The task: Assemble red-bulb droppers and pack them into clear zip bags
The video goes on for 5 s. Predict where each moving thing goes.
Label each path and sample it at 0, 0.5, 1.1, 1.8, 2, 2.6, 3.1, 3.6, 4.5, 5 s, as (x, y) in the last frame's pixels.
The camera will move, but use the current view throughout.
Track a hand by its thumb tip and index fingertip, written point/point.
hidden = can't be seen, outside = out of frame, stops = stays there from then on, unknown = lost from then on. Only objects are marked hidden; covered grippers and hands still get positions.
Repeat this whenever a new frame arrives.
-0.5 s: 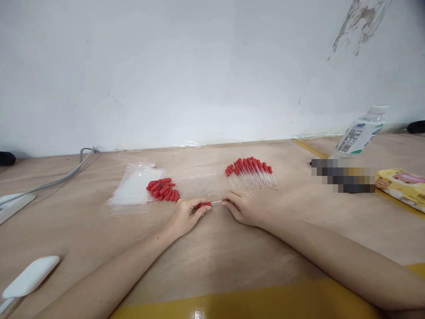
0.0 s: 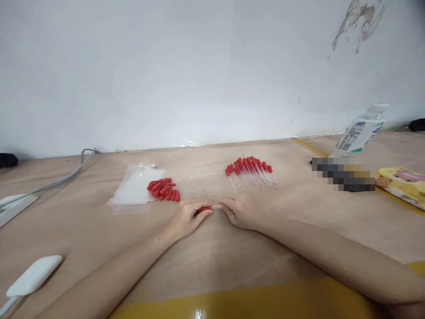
red rubber bulb: (205, 208) (218, 186) (228, 171) hidden hidden hidden hidden hidden hidden hidden
clear dropper tube: (218, 206) (230, 188) hidden hidden hidden hidden hidden hidden hidden hidden
red rubber bulb: hidden hidden hidden hidden hidden (206, 203) (207, 200) (208, 203) (207, 212) (225, 170)
clear dropper tube: hidden hidden hidden (218, 172) (227, 170) (227, 196) (219, 202) (220, 204) (221, 210) (232, 182)
left hand: (211, 210)/(213, 208) (209, 207)/(211, 198) (210, 209)/(213, 209) (178, 196)/(175, 196) (176, 194)/(176, 198) (208, 203)/(209, 204) (212, 203)/(213, 202) (212, 205)/(214, 206) (214, 213)/(217, 214) (206, 210)/(209, 200)
right hand: (221, 206)/(221, 209) (233, 189)/(236, 195) (222, 174)/(229, 178) (220, 176)/(223, 181) (230, 177)/(233, 180) (235, 199)/(231, 199) (225, 205)/(224, 208) (226, 206)/(223, 209) (224, 209)/(225, 215) (236, 186)/(236, 190)

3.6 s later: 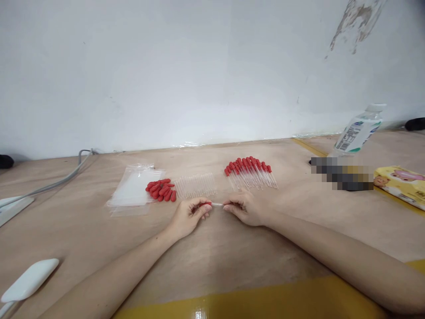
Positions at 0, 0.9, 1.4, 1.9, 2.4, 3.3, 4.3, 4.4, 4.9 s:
red rubber bulb: (207, 204) (207, 213) (224, 171) (227, 172) hidden hidden hidden hidden hidden
clear dropper tube: (219, 205) (220, 211) (232, 182) hidden hidden hidden hidden hidden hidden
clear dropper tube: hidden hidden hidden hidden hidden (224, 190) (220, 206) (221, 208) (218, 205)
left hand: (211, 205)/(213, 206) (214, 214)/(216, 214) (205, 211)/(209, 201) (209, 215)/(216, 210) (182, 194)/(176, 195) (206, 211)/(207, 205) (211, 209)/(214, 211) (213, 211)/(215, 214) (210, 209)/(212, 207)
right hand: (226, 207)/(223, 209) (223, 209)/(225, 215) (235, 186)/(235, 191) (234, 172)/(239, 176) (216, 183)/(218, 183) (234, 193)/(226, 192) (224, 206)/(219, 209) (225, 207)/(220, 212) (227, 203)/(224, 205)

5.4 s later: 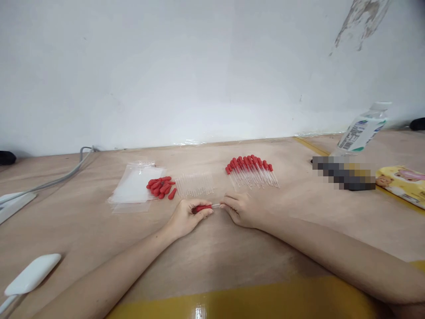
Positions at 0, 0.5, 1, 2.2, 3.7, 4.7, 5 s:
red rubber bulb: (205, 207) (203, 204) (238, 159) hidden hidden hidden hidden
clear dropper tube: (218, 206) (216, 205) (245, 169) hidden hidden hidden hidden
clear dropper tube: hidden hidden hidden hidden (220, 194) (218, 204) (215, 202)
stack of clear zip bags: (135, 186) (135, 186) (135, 186) (141, 186) (148, 185) stops
pile of red rubber bulbs: (161, 187) (161, 187) (161, 187) (173, 183) (179, 182) stops
left hand: (212, 210)/(214, 208) (208, 207)/(209, 199) (212, 224)/(221, 207) (186, 186)/(183, 182) (207, 205)/(209, 205) (208, 208)/(211, 209) (209, 205)/(210, 205)
right hand: (222, 205)/(221, 207) (220, 205)/(223, 210) (242, 166)/(248, 174) (217, 178)/(216, 177) (230, 196)/(224, 196) (225, 204)/(216, 206) (226, 203)/(220, 203)

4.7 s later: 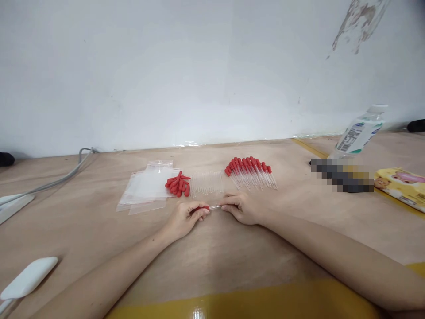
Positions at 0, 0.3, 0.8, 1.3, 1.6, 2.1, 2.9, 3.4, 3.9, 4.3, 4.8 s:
red rubber bulb: (205, 208) (201, 205) (202, 208) (201, 209) (207, 200) (233, 166) hidden hidden hidden hidden hidden
clear dropper tube: (216, 206) (214, 204) (217, 206) (215, 208) (221, 199) (238, 175) hidden hidden hidden hidden hidden
red rubber bulb: hidden hidden hidden hidden hidden hidden (183, 193) (201, 205) (201, 201) (202, 202) (204, 208)
clear dropper tube: hidden hidden hidden hidden hidden hidden (219, 184) (222, 185) (216, 199) (216, 203) (216, 207)
left hand: (207, 210)/(210, 211) (208, 207)/(209, 208) (210, 211)/(210, 211) (209, 212)/(211, 209) (205, 210)/(206, 195) (205, 215)/(212, 206) (187, 194)/(184, 192) (196, 208)/(197, 205) (204, 202)/(206, 201) (206, 204)/(208, 202) (208, 211)/(211, 210)
right hand: (224, 206)/(215, 208) (225, 205)/(219, 205) (225, 205)/(221, 207) (218, 207)/(220, 212) (229, 199)/(229, 206) (235, 172)/(238, 176) (221, 180)/(224, 178) (224, 185)/(223, 186) (224, 203)/(221, 202) (221, 206)/(217, 206) (223, 207)/(221, 210)

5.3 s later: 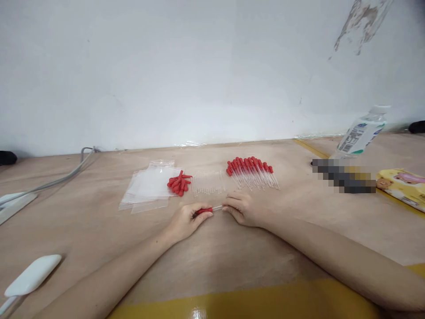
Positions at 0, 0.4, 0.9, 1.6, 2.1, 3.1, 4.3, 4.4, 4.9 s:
red rubber bulb: (205, 210) (203, 209) (238, 158) hidden hidden hidden hidden hidden hidden
clear dropper tube: (219, 208) (217, 207) (244, 167) hidden hidden hidden hidden hidden hidden
red rubber bulb: hidden hidden hidden hidden (169, 185) (206, 202) (207, 209) stops
clear dropper tube: hidden hidden hidden (221, 181) (221, 175) (222, 200) (221, 207) stops
left hand: (212, 213)/(214, 211) (211, 211)/(213, 209) (209, 215)/(214, 207) (190, 193)/(191, 190) (176, 182)/(175, 185) (210, 203)/(211, 202) (213, 212)/(215, 210) (214, 212)/(215, 211) (211, 210)/(213, 203)
right hand: (225, 207)/(222, 210) (218, 207)/(219, 212) (244, 167)/(247, 175) (224, 178)/(227, 179) (227, 179)/(229, 180) (230, 201)/(225, 201) (229, 204)/(224, 207) (227, 207)/(222, 208) (225, 205)/(224, 208)

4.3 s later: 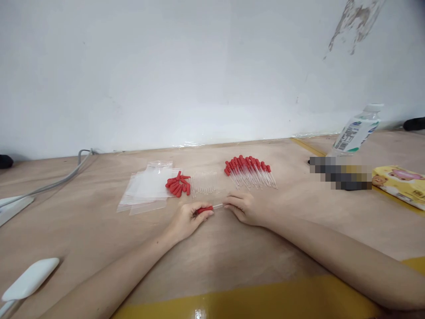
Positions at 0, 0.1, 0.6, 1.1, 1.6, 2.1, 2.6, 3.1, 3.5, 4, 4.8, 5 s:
red rubber bulb: (205, 209) (205, 209) (206, 208) (239, 158) hidden hidden hidden hidden hidden hidden hidden hidden
clear dropper tube: (220, 206) (219, 207) (219, 205) (245, 168) hidden hidden hidden hidden hidden hidden hidden hidden
red rubber bulb: hidden hidden hidden hidden hidden (179, 182) (201, 197) (203, 196) (205, 202) (205, 209) (204, 208) (219, 179)
clear dropper tube: hidden hidden hidden hidden (216, 184) (216, 176) (221, 196) (218, 199) (216, 205) (217, 207) (217, 208) (231, 186)
left hand: (212, 212)/(214, 210) (212, 212)/(214, 211) (209, 210)/(212, 203) (209, 212)/(215, 205) (203, 204)/(205, 200) (189, 189)/(190, 183) (203, 197)/(197, 195) (203, 197)/(198, 196) (210, 205)/(210, 204) (211, 212)/(212, 211) (210, 211)/(213, 204) (207, 211)/(211, 196)
right hand: (227, 204)/(222, 206) (225, 207)/(221, 208) (224, 205)/(223, 208) (242, 166)/(248, 174) (217, 181)/(221, 183) (219, 180)/(221, 183) (228, 201)/(224, 199) (225, 206)/(221, 203) (223, 207)/(220, 210) (225, 206)/(222, 208) (219, 208)/(223, 216) (233, 189)/(236, 197)

